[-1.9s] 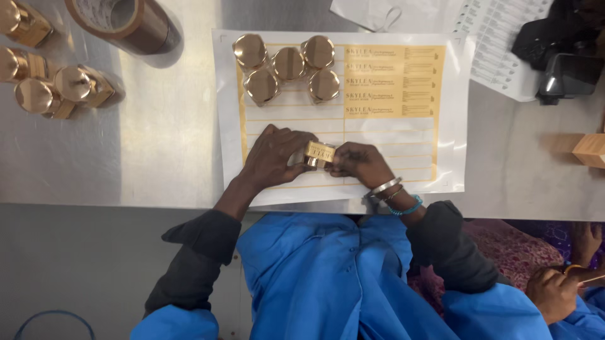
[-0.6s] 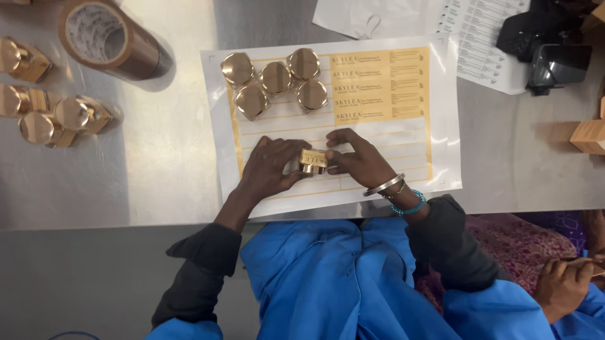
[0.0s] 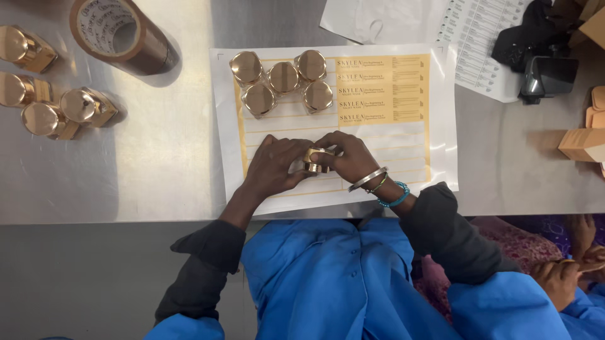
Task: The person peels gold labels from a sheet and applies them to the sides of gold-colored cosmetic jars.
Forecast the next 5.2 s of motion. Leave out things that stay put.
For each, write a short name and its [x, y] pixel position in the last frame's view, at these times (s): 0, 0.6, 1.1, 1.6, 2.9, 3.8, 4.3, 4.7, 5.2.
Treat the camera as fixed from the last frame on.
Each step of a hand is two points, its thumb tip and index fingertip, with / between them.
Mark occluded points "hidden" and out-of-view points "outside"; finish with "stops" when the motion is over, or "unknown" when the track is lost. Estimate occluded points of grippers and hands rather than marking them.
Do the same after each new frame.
gold cosmetic jar: [318, 161] [317, 159] [314, 158] [311, 156] [304, 133] [322, 138] [326, 149] [329, 155] [326, 159]
left hand: [308, 174]/[311, 145] [304, 172]/[309, 144] [306, 172]/[311, 142] [306, 171]/[307, 142] [315, 163]/[304, 135] [316, 156]/[323, 130] [324, 165]/[336, 145] [330, 167]/[341, 148] [335, 154]/[338, 144]
right hand: [313, 157]/[317, 150] [328, 175]/[316, 147] [306, 157]/[320, 151] [322, 147]/[315, 145] [323, 152]/[321, 142] [336, 161]/[338, 139] [351, 173]/[342, 146] [358, 168]/[334, 155] [348, 192]/[346, 151]

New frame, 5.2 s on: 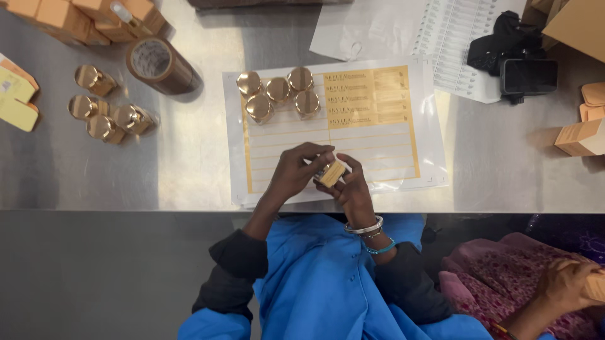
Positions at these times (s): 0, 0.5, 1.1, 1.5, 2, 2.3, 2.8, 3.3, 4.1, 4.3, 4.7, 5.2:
gold cosmetic jar: [329, 172] [327, 171] [152, 124] [142, 114] stops
gold label strip: [369, 120] [369, 120] [369, 120] [369, 120] [369, 120] [369, 120] [369, 120] [387, 115] [382, 115] [412, 105] [460, 123] [385, 192]
label backing sheet: [330, 133] [330, 133] [330, 133] [334, 145] [341, 150] [350, 154] [348, 150] [347, 147] [347, 141] [345, 140] stops
left hand: [328, 157]/[331, 150] [327, 176]/[329, 149] [173, 145]/[140, 127] [281, 215]/[275, 204] [335, 198]/[337, 189] [337, 187]/[335, 179] [331, 208]/[330, 201] [332, 213]/[333, 206] [322, 184]/[337, 176] [272, 196]/[290, 188] [309, 213]/[312, 192] [343, 205]/[339, 189]
right hand: [339, 189]/[340, 156] [349, 165]/[320, 175] [326, 198]/[316, 201] [323, 219]/[324, 190] [344, 209]/[341, 203] [348, 200]/[352, 184] [344, 143]/[350, 129] [342, 143]/[350, 130] [367, 112]/[369, 111] [450, 90]/[445, 87] [505, 126]/[504, 130] [454, 199]/[447, 196]

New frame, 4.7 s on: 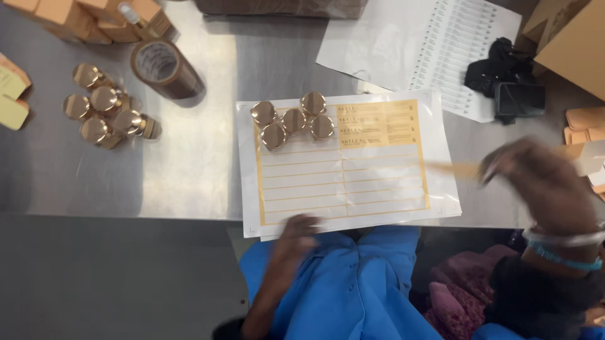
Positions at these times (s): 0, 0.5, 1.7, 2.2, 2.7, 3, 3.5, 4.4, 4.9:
gold cosmetic jar: [321, 127] [321, 127] [326, 133] [324, 165] [331, 184] [330, 198] [328, 194] stops
gold label strip: [463, 170] [392, 238] [437, 217] [430, 210] [395, 198] [383, 206] [377, 202] stops
left hand: [308, 241]/[309, 218] [341, 233]/[337, 216] [328, 150]/[326, 123] [332, 187]/[327, 163] [333, 196]/[325, 175] [331, 205]/[325, 184] [311, 205]/[320, 182] [314, 205]/[321, 180] [321, 200]/[322, 179]
right hand: [500, 166]/[499, 169] [451, 233]/[444, 230] [408, 198]/[396, 198] [409, 191]/[397, 192] [365, 194]/[363, 191] [351, 195]/[348, 191] [344, 194]/[341, 193] [338, 196]/[339, 193] [338, 196]/[340, 193]

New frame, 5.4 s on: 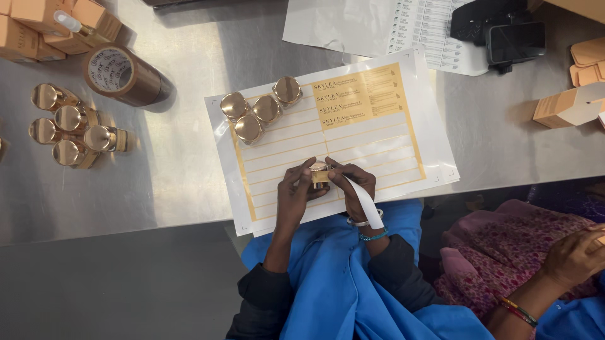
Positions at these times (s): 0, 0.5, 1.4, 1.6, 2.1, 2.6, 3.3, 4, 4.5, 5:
gold label strip: [357, 187] [356, 185] [344, 175] [344, 175] [340, 186] [342, 170] [338, 168] [339, 169] [337, 166] [329, 172]
left hand: [309, 170]/[314, 159] [309, 171]/[313, 163] [308, 174]/[311, 169] [308, 173]/[312, 167] [324, 187]/[315, 160] [323, 186]/[313, 164] [317, 187]/[304, 165] [317, 191]/[306, 168] stops

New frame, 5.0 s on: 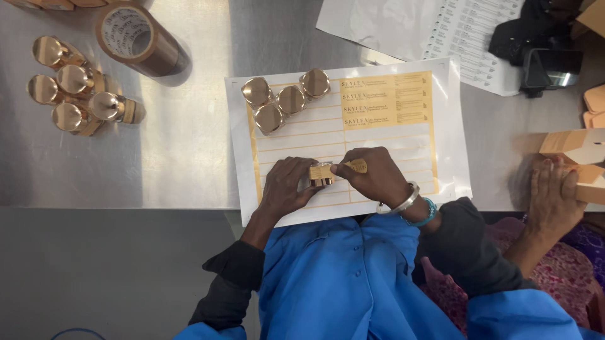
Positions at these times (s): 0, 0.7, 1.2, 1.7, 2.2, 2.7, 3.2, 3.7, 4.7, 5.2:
right hand: [331, 169]/[343, 170] [352, 166]/[352, 164] [363, 169]/[367, 174] [364, 168]/[368, 173] [365, 169]/[368, 175] [361, 168]/[364, 172] [367, 167]/[373, 175] [364, 165]/[367, 172] [361, 163]/[364, 166] [336, 169]/[351, 150]

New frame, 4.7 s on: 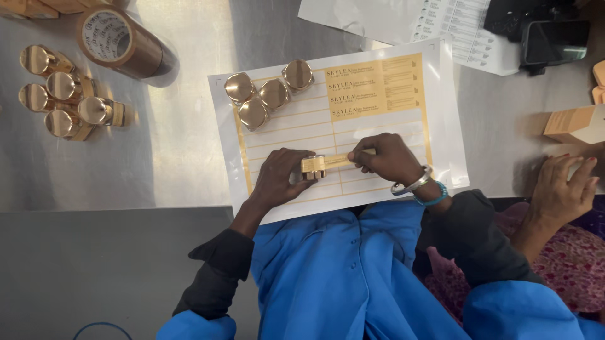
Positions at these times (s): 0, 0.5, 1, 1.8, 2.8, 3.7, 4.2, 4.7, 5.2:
gold label strip: [336, 161] [321, 164] [322, 164] [323, 162] stops
right hand: [353, 155]/[357, 158] [327, 161]/[343, 142] [324, 167]/[330, 156] [332, 162]/[331, 148] [335, 157]/[350, 144] [327, 164]/[338, 160] [333, 158]/[340, 160] [333, 159]/[341, 157] [333, 158]/[336, 160]

